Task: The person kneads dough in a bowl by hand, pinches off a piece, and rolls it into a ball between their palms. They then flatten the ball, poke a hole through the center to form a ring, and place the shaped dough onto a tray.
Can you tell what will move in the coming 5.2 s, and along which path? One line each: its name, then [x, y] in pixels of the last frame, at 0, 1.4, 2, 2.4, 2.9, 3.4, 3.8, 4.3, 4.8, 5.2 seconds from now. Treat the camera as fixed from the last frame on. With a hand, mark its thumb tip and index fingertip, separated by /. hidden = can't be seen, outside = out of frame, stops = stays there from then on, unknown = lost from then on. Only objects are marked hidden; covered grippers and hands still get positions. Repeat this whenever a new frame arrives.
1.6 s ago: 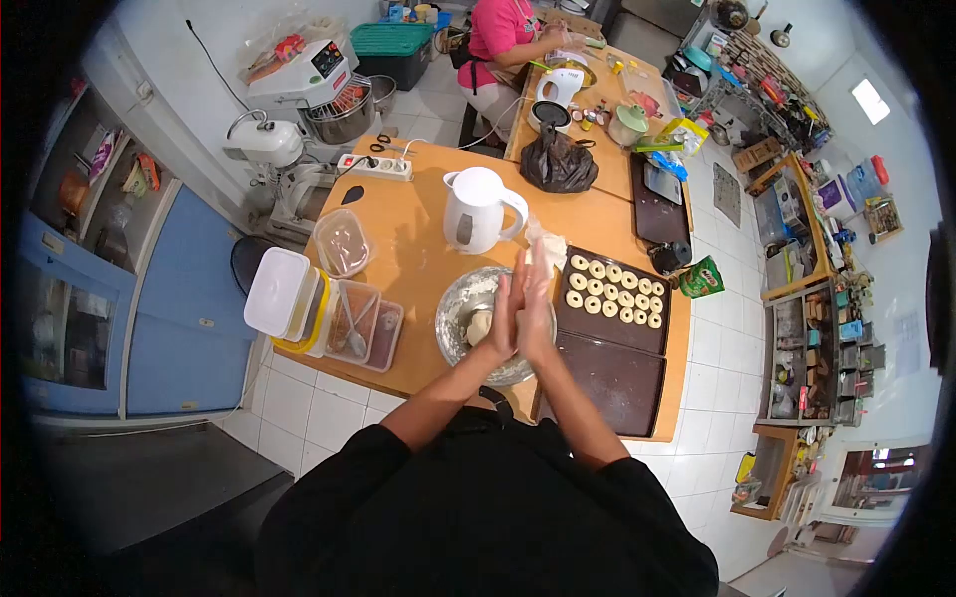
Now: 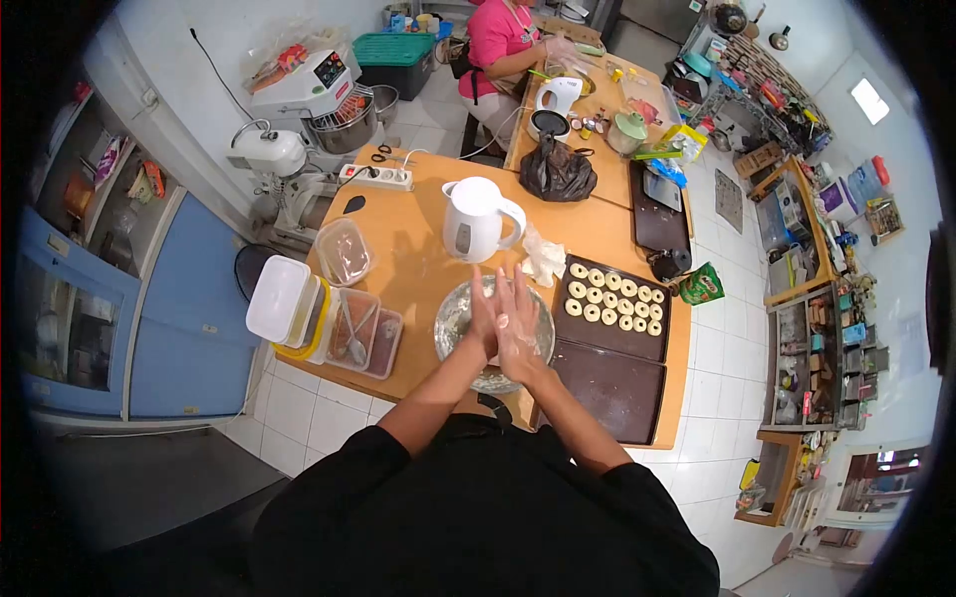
right hand: [502, 309]/[509, 261] [511, 295]/[516, 256] [531, 281]/[542, 254] unknown

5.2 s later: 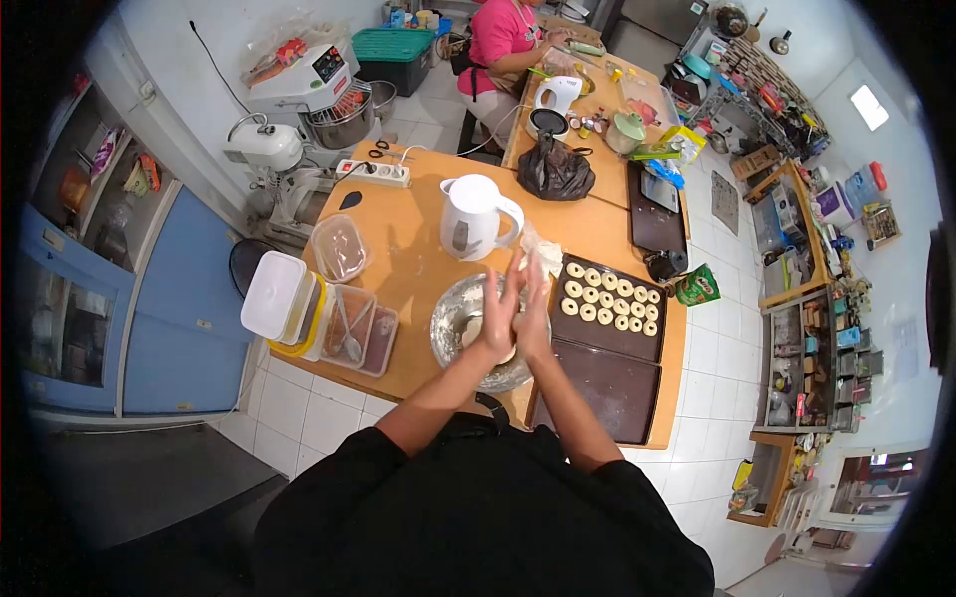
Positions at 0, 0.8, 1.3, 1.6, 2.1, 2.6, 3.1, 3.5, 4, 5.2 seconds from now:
left hand: [483, 266]/[515, 250] [500, 273]/[514, 245] [489, 261]/[511, 242] [501, 273]/[520, 251] [471, 252]/[504, 229] [495, 279]/[514, 246] [479, 270]/[504, 237] [475, 252]/[504, 230] [491, 267]/[526, 244] [472, 262]/[529, 255]

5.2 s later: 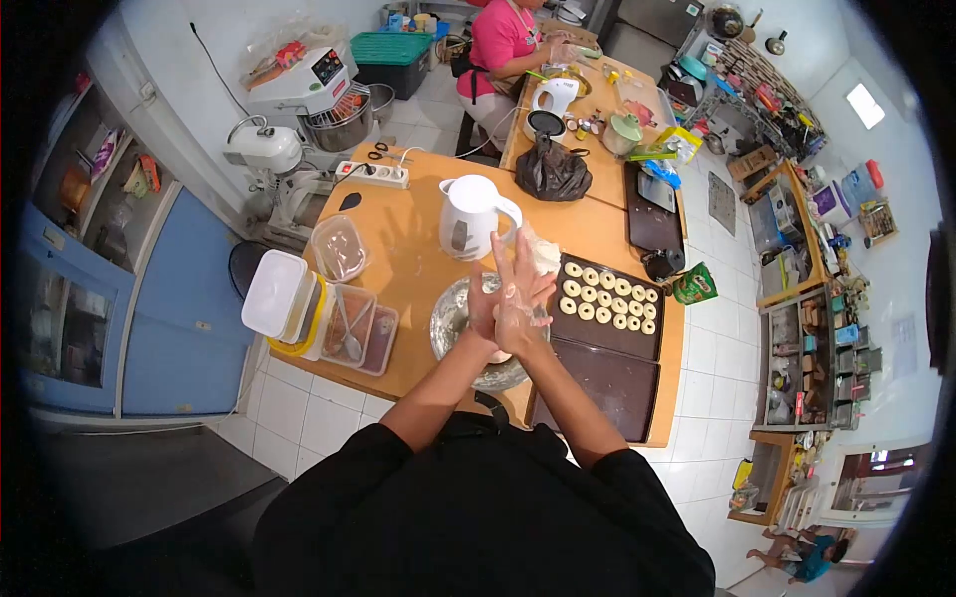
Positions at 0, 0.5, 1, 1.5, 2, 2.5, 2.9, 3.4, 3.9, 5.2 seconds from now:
small piece of dough: hidden hidden [510, 318] [510, 321] [509, 330] [515, 324] [512, 328] [516, 338] [515, 339] [510, 331]
left hand: [472, 259]/[527, 253] [482, 264]/[540, 261] [470, 263]/[529, 259] [473, 269]/[529, 265] [473, 272]/[528, 266] [475, 270]/[534, 266] [471, 272]/[535, 273] [481, 275]/[538, 270] [475, 278]/[531, 269] [469, 272]/[523, 263]
right hand: [506, 279]/[510, 232] [530, 260]/[527, 221] [533, 250]/[527, 221] [523, 245]/[526, 220] [497, 264]/[504, 235] [553, 254]/[553, 234] [541, 256]/[542, 226] [520, 273]/[524, 241] [539, 257]/[529, 233] [519, 250]/[513, 234]

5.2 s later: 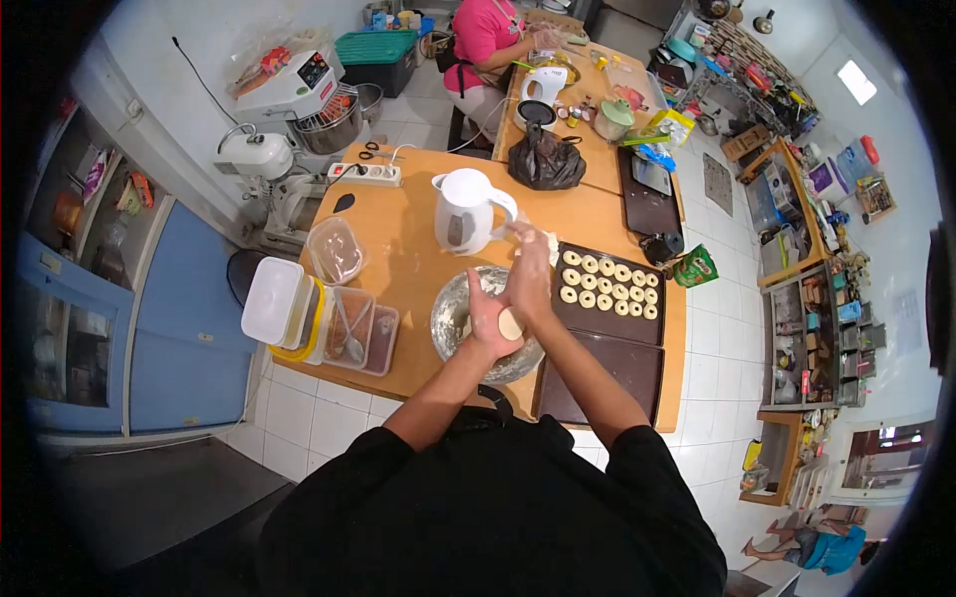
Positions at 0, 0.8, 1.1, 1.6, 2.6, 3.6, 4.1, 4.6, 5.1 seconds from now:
small piece of dough: [511, 324] [512, 331] [513, 334] [501, 333] [489, 315] [484, 317] [498, 308] [519, 290] [516, 291]
left hand: [466, 267]/[520, 255] [472, 272]/[527, 260] [474, 272]/[529, 261] [465, 279]/[522, 271] [440, 264]/[500, 250] [432, 265]/[488, 249] [445, 259]/[486, 254] [515, 298]/[516, 289] [511, 295]/[511, 292]
right hand: [515, 242]/[507, 226] [486, 288]/[494, 249] [504, 266]/[501, 248] [490, 286]/[489, 258] [495, 331]/[497, 309] [490, 334]/[490, 313] [498, 321]/[496, 306] [536, 289]/[521, 286] [523, 290]/[518, 282]

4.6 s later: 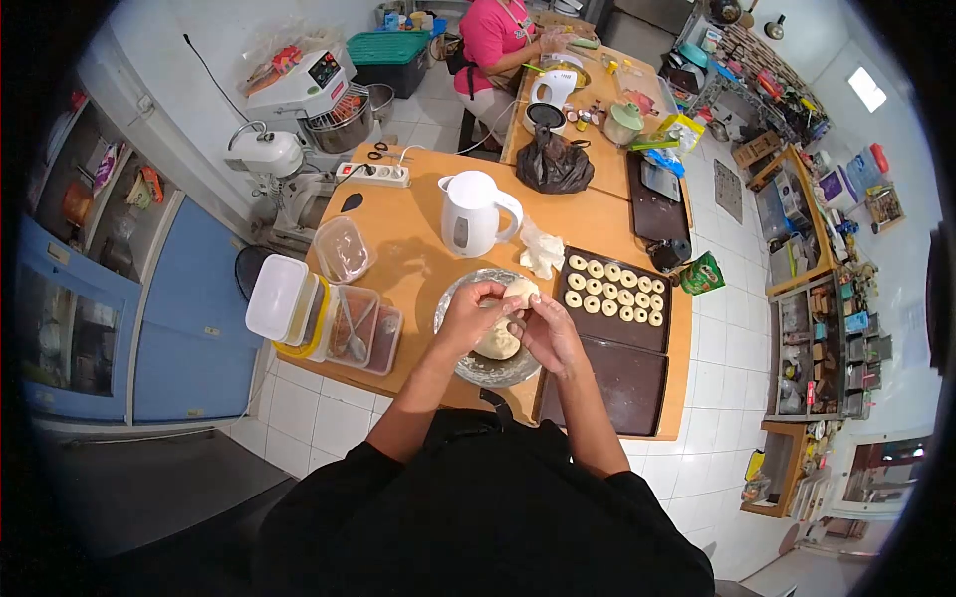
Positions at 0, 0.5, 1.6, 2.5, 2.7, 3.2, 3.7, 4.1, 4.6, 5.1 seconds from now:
small piece of dough: [520, 294] [517, 295] [520, 305] [508, 314] [506, 316] stops
left hand: [515, 301]/[517, 293] [512, 299]/[512, 296] [514, 306]/[519, 310] [499, 308]/[498, 300] [504, 316]/[503, 301] [500, 313]/[507, 305] [502, 316]/[504, 302] stops
right hand: [536, 293]/[522, 290] [523, 294]/[519, 286] [531, 298]/[532, 287] [509, 312]/[510, 303] [510, 314]/[508, 306] [506, 320]/[509, 307] [519, 313]/[524, 300] stops

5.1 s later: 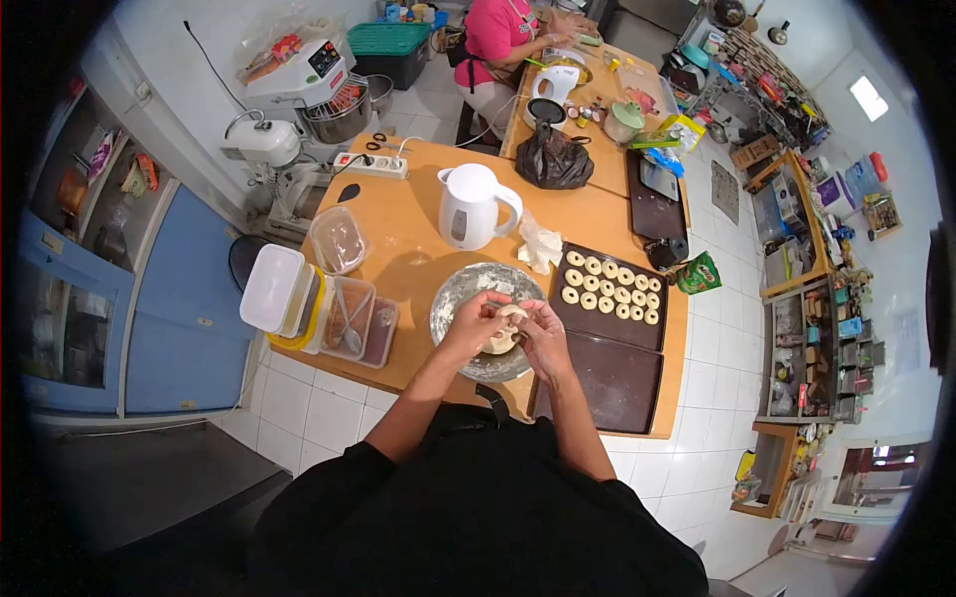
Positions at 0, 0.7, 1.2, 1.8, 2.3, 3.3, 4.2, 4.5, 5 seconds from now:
small piece of dough: [511, 315] [515, 315] [511, 314] [510, 310] [509, 308] [509, 323] [613, 310] [642, 320] [661, 331]
left hand: [507, 316]/[509, 298] [508, 315]/[508, 297] [503, 309]/[504, 292] [499, 311]/[498, 297] [498, 310]/[496, 294] [502, 317]/[500, 302] [603, 309]/[602, 298] [637, 315]/[634, 307] [656, 328]/[657, 323]
right hand: [519, 313]/[522, 302] [518, 316]/[522, 302] [517, 315]/[520, 302] [517, 308]/[519, 296] [514, 308]/[514, 301] [513, 323]/[514, 317] [625, 312]/[626, 303] [651, 322]/[652, 314] [669, 334]/[669, 329]

